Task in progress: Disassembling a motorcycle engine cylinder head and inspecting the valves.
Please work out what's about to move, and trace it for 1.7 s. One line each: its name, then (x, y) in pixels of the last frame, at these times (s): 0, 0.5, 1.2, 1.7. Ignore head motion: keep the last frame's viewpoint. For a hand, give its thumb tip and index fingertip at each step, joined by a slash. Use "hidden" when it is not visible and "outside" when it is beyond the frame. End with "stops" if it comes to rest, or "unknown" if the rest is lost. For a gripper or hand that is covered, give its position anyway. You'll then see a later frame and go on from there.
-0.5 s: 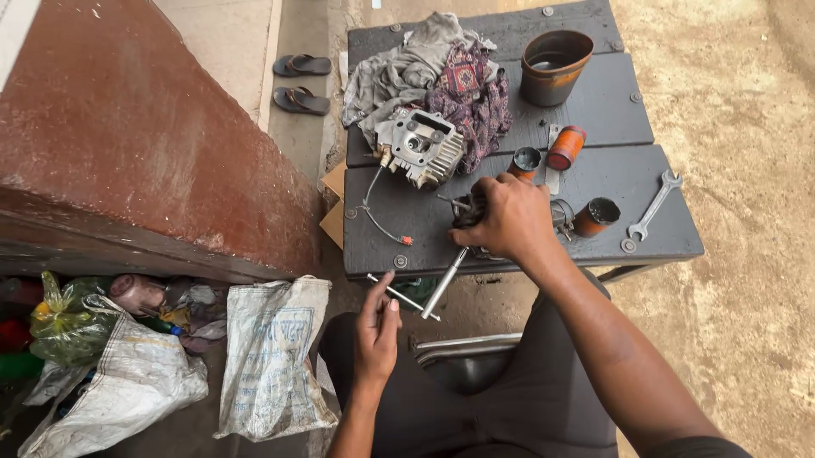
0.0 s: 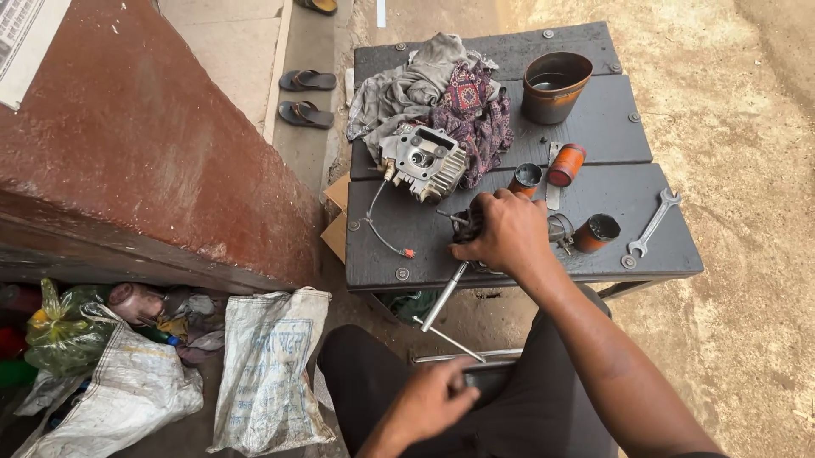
left hand: (459, 375)/(456, 327) (420, 340)/(412, 311) (421, 332)/(411, 305) (454, 369)/(453, 332)

